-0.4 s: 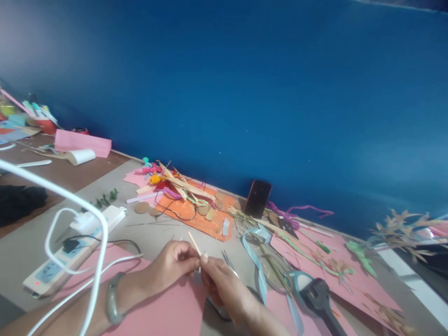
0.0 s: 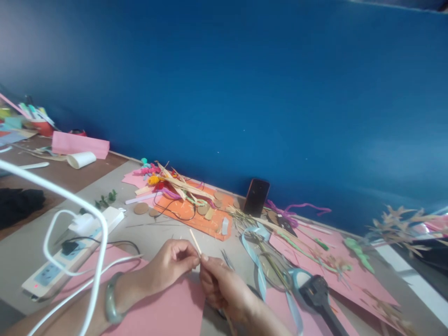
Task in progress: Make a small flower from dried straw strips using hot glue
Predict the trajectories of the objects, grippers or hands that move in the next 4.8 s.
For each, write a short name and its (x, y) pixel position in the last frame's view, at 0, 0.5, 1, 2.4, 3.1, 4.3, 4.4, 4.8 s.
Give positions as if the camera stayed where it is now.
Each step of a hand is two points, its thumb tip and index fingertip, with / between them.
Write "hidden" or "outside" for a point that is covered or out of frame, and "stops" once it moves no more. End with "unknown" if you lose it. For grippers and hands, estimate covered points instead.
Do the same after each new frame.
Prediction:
thin wooden stick: (212, 281) (233, 263) (211, 274) (227, 264) (222, 268) (219, 267) (220, 266) (221, 264)
small dried straw petal: (200, 259) (202, 245) (204, 255) (188, 225) (178, 228) stops
small dried straw petal: hidden hidden hidden (178, 250) (178, 250) (199, 258) (200, 256) (201, 251)
left hand: (202, 257)/(198, 265) (200, 248)/(193, 259) (204, 255)/(196, 265) (187, 228)/(182, 236) (175, 233)/(175, 235) (198, 257)/(195, 263) (199, 258)/(195, 264) (197, 252)/(194, 259)
right hand: (205, 250)/(213, 278) (227, 232)/(231, 256) (201, 252)/(207, 283) (220, 233)/(227, 258) (215, 237)/(220, 262) (203, 248)/(207, 259) (204, 247)/(209, 259) (207, 243)/(211, 256)

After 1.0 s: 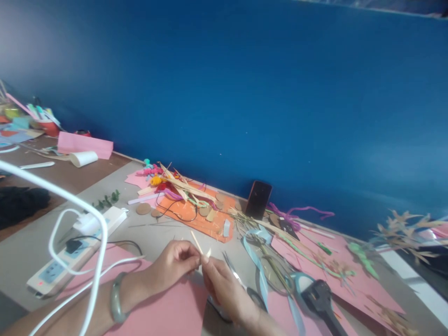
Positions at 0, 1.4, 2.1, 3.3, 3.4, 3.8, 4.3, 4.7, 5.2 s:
thin wooden stick: (213, 275) (229, 266) (223, 270) (221, 269) (221, 267) (223, 266) (213, 273) (215, 280) (220, 273)
small dried straw petal: (206, 257) (190, 226) (180, 229) stops
small dried straw petal: hidden (179, 251) (179, 251) (200, 259) (202, 258) (203, 252) (208, 253) (202, 258) (207, 248)
left hand: (206, 256)/(198, 266) (189, 229)/(184, 237) (176, 234)/(177, 236) (200, 259)/(197, 264) (200, 259)/(197, 265) (199, 253)/(196, 260) (205, 255)/(200, 263) (203, 253)/(197, 263) (200, 249)/(196, 259)
right hand: (203, 254)/(208, 284) (222, 234)/(228, 260) (217, 239)/(222, 264) (205, 249)/(209, 260) (206, 249)/(211, 260) (209, 244)/(213, 257) (202, 255)/(201, 278) (206, 249)/(214, 275) (211, 246)/(217, 265)

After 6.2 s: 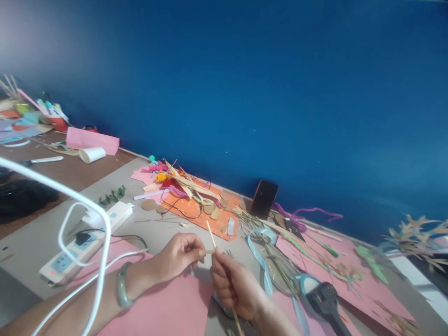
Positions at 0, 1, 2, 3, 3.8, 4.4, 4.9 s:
thin wooden stick: (224, 277) (226, 269) (217, 271) (237, 268) (223, 277) (216, 271) (218, 278)
small dried straw petal: (209, 252) (208, 258) (213, 251) (204, 244) (208, 254) (211, 246) (210, 252)
right hand: (216, 246)/(224, 272) (210, 250)/(218, 261) (205, 254)/(199, 279) (227, 235)/(234, 260) (213, 246)/(223, 273) (208, 253)/(209, 270) (210, 248)/(214, 272)

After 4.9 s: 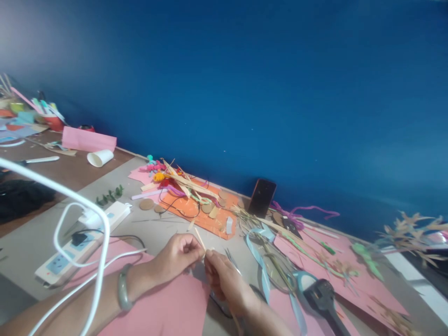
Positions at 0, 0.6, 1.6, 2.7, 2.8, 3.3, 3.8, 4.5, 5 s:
thin wooden stick: (216, 276) (218, 273) (228, 270) (223, 269) (224, 269) (226, 267) (216, 272) (232, 270) (216, 276)
small dried straw petal: (208, 251) (211, 244) (186, 225) stops
small dried straw petal: hidden hidden (182, 242) (202, 252) (203, 258) (206, 250) (206, 255) (206, 243) (211, 254)
left hand: (205, 249)/(201, 256) (203, 244)/(199, 252) (179, 223)/(184, 228) (202, 250)/(196, 253) (205, 253)/(199, 258) (206, 251)/(200, 259) (208, 252)/(201, 259) (204, 246)/(199, 253) (209, 258)/(205, 262)
right hand: (208, 247)/(212, 271) (207, 248)/(212, 265) (222, 235)/(226, 257) (205, 249)/(207, 251) (205, 249)/(209, 256) (213, 242)/(215, 255) (205, 253)/(203, 272) (223, 236)/(228, 259) (205, 250)/(213, 278)

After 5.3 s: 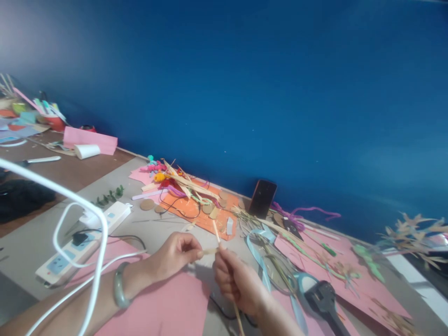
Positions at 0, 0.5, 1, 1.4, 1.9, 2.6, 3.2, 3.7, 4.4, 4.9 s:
thin wooden stick: (228, 278) (216, 274) (235, 272) (217, 274) (229, 272) (226, 274) (224, 272) (227, 266) (226, 268) (225, 270)
small dried straw petal: (209, 251) (212, 250) (203, 246) (212, 255) (189, 223) stops
small dried straw petal: hidden hidden hidden hidden (180, 244) (192, 251) (205, 258) (209, 251) stops
left hand: (206, 251)/(200, 257) (207, 252)/(202, 258) (204, 246)/(198, 253) (209, 258)/(205, 262) (186, 225)/(182, 234) (180, 240)/(177, 247) (208, 262)/(201, 264) (204, 243)/(204, 266) (206, 248)/(201, 260) (206, 251)/(200, 259)
right hand: (219, 240)/(228, 268) (207, 252)/(211, 280) (225, 237)/(232, 262) (204, 254)/(213, 281) (222, 236)/(228, 261) (217, 239)/(223, 263) (207, 247)/(212, 258) (213, 243)/(214, 252) (210, 249)/(209, 245) (209, 248)/(209, 257)

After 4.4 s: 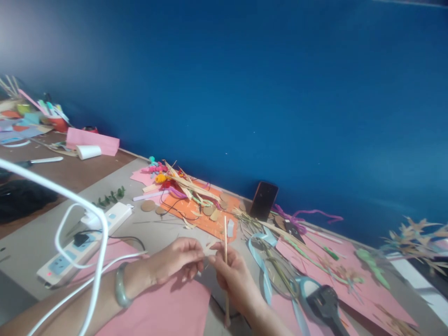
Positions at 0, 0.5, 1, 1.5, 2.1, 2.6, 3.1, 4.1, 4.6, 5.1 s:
thin wooden stick: (227, 271) (225, 273) (218, 278) (228, 280) (217, 278) (235, 274) (218, 278) (221, 282) (230, 275) (229, 275)
small dried straw petal: (209, 254) (210, 252) (211, 256) (210, 253) (211, 257) (204, 248) (210, 256) (206, 255) (188, 226) (189, 227)
left hand: (206, 251)/(202, 262) (207, 253)/(201, 262) (209, 261)/(202, 268) (206, 253)/(201, 260) (209, 262)/(202, 267) (204, 248)/(199, 255) (208, 257)/(203, 265) (204, 252)/(201, 260) (184, 227)/(179, 232) (184, 247)/(183, 252)
right hand: (210, 252)/(209, 248) (210, 251)/(210, 260) (206, 255)/(212, 285) (221, 245)/(228, 271) (206, 256)/(211, 286) (227, 237)/(232, 263) (207, 253)/(211, 283) (213, 247)/(218, 275) (224, 237)/(227, 261) (221, 238)/(225, 261)

